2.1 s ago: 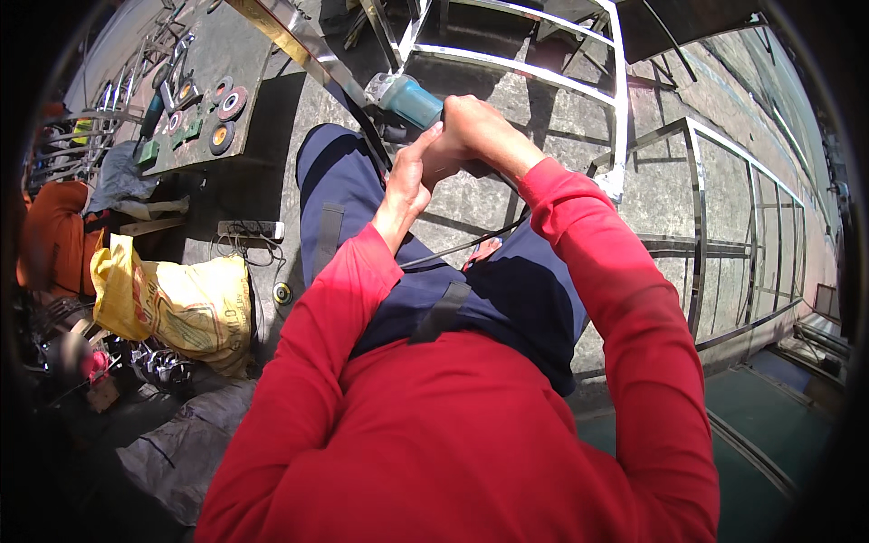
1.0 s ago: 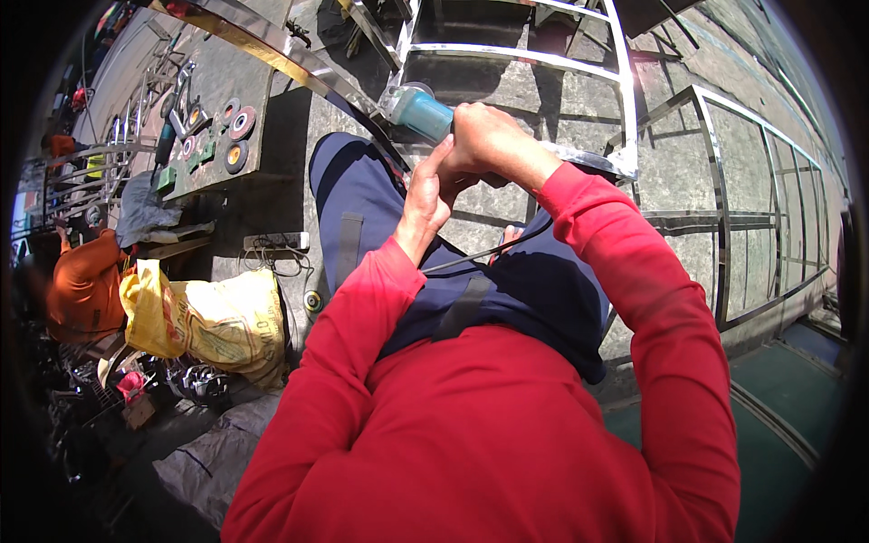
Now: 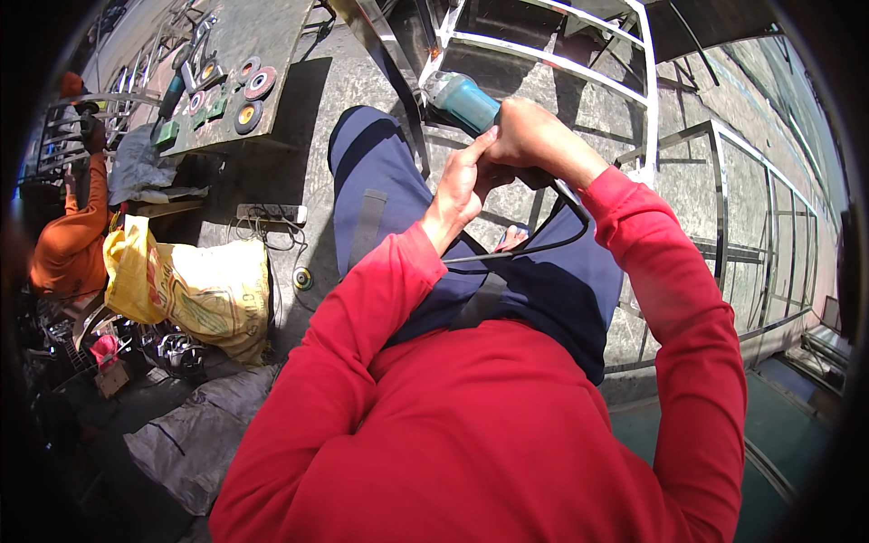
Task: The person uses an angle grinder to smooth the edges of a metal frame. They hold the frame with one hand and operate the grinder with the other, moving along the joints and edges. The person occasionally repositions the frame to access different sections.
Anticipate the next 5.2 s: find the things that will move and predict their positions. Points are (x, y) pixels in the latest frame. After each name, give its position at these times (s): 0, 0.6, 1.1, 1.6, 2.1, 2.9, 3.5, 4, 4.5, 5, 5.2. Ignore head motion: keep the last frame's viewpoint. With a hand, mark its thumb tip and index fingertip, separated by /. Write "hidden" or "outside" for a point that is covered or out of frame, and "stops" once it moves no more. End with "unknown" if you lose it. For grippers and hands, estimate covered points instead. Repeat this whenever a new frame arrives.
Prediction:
left hand: (488, 130)/(508, 137) (488, 133)/(508, 142) (487, 133)/(506, 145) (491, 139)/(506, 156) (489, 148)/(503, 159) (492, 132)/(507, 146) (485, 127)/(505, 142) (494, 132)/(511, 137) (491, 135)/(507, 148) (489, 127)/(506, 141) (493, 135)/(511, 145)

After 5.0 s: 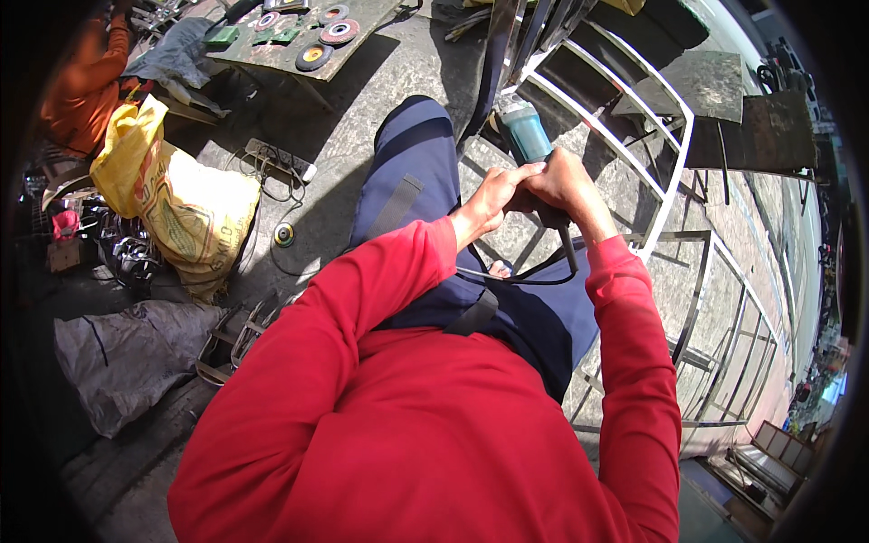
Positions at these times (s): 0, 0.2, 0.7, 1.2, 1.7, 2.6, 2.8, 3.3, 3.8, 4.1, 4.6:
teal angle grinder: (530, 141) (531, 148) (533, 149) (534, 147) (535, 155) (532, 156) (531, 156) (530, 150) (526, 159) stops
left hand: (537, 165)/(543, 183) (537, 173)/(546, 188) (539, 173)/(546, 191) (540, 170)/(545, 192) (543, 181)/(548, 198) (538, 178)/(546, 198) (539, 181)/(548, 198) (536, 175)/(545, 191) (530, 184)/(526, 208) (523, 185)/(531, 196) (523, 184)/(532, 194)
right hand: (526, 176)/(549, 177) (529, 182)/(554, 185) (527, 185)/(551, 186) (529, 182)/(552, 182) (530, 190)/(555, 187) (532, 188)/(554, 192) (534, 190)/(555, 193) (526, 184)/(554, 187) (525, 191)/(545, 192) (517, 189)/(538, 198) (519, 188)/(538, 196)

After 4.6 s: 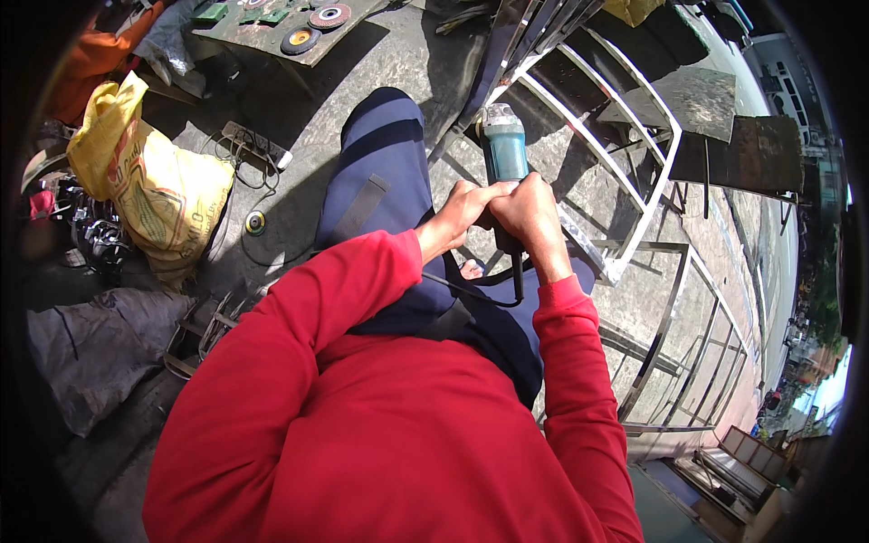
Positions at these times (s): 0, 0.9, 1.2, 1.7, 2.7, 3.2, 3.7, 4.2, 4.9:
left hand: (505, 188)/(513, 198) (516, 190)/(514, 212) (514, 186)/(518, 203) (522, 187)/(512, 212) (516, 185)/(512, 208) (515, 181)/(519, 198) stops
right hand: (501, 192)/(519, 201) (508, 198)/(523, 205) (509, 190)/(523, 199) (511, 194)/(536, 195) (505, 192)/(523, 203) (506, 187)/(524, 196) (512, 184)/(533, 191) (510, 188)/(525, 198) (510, 185)/(532, 186)

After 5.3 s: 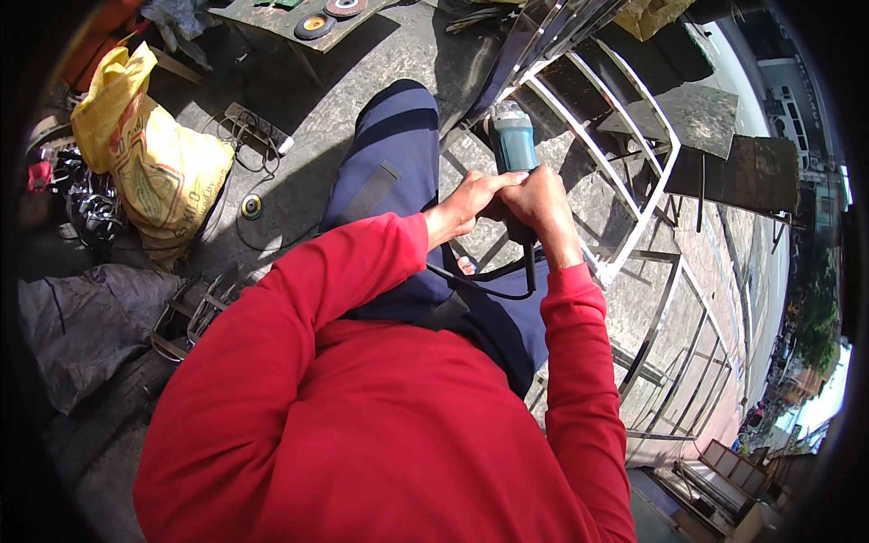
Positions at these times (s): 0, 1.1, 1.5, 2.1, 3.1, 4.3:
teal angle grinder: (516, 151) (510, 162) (509, 159) (530, 170) (526, 169) (524, 166)
left hand: (519, 174)/(525, 190) (506, 181)/(510, 195) (505, 181)/(512, 191) (532, 199)/(523, 214) (529, 196)/(522, 214) (524, 197)/(520, 211)
right hand: (510, 186)/(526, 195) (506, 189)/(521, 196) (505, 188)/(519, 198) (515, 204)/(544, 201) (518, 200)/(540, 200) (517, 197)/(539, 197)

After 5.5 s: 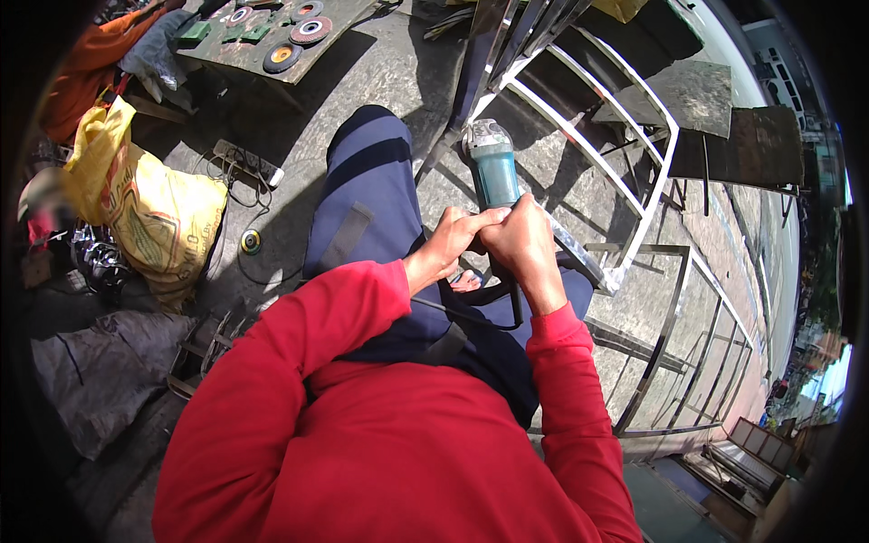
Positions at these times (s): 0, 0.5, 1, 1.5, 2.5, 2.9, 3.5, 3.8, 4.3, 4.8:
teal angle grinder: (497, 182) (539, 219) (526, 224) (517, 213) (509, 184) (508, 177) (510, 177) (510, 176) (510, 174) (517, 186)
left hand: (498, 216)/(503, 228) (531, 257)/(520, 268) (522, 265)/(515, 263) (524, 253)/(509, 258) (514, 222)/(506, 242) (520, 209)/(503, 233) (521, 205)/(507, 234) (520, 203)/(508, 230) (522, 203)/(514, 225) (526, 217)/(524, 231)
right hand: (497, 215)/(517, 214) (520, 249)/(549, 247) (512, 248)/(538, 246) (505, 241)/(531, 222) (506, 225)/(530, 213) (504, 219)/(532, 209) (507, 221)/(534, 208) (509, 217)/(534, 207) (509, 216)/(535, 203) (508, 225)/(535, 213)

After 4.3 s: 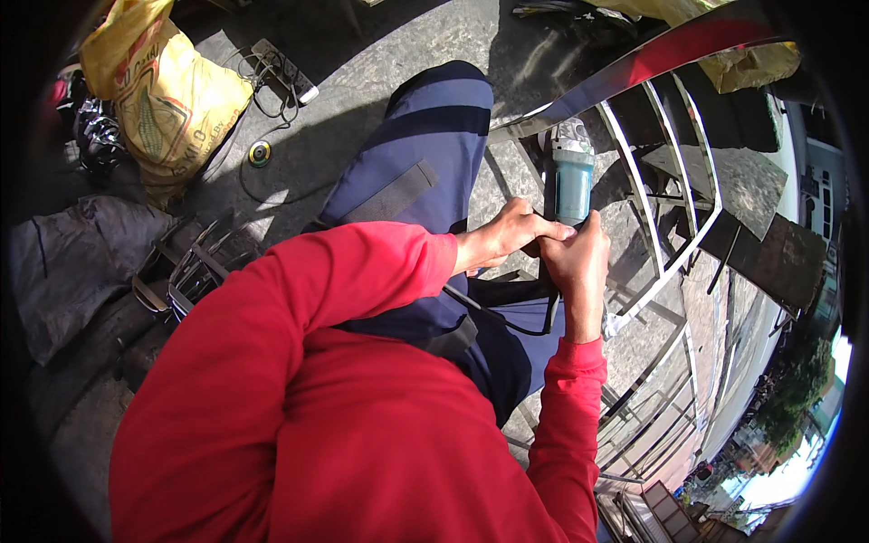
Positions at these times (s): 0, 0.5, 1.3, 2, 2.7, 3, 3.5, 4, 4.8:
teal angle grinder: (570, 191) (571, 206) (569, 194) (566, 197) (570, 209) (563, 207) (593, 250) (609, 259) (601, 261)
left hand: (573, 228)/(554, 244) (570, 242)/(559, 252) (566, 228)/(545, 251) (563, 234)/(552, 253) (559, 246)/(535, 261) (553, 243)/(533, 259) (567, 272)/(552, 283) (542, 285)/(550, 307) (531, 272)/(535, 298)
right hand: (551, 231)/(579, 229) (547, 241)/(575, 238) (551, 233)/(575, 232) (552, 234)/(575, 235) (548, 242)/(572, 247) (544, 238)/(567, 240) (564, 266)/(576, 267) (582, 284)/(595, 282) (574, 291)/(588, 289)

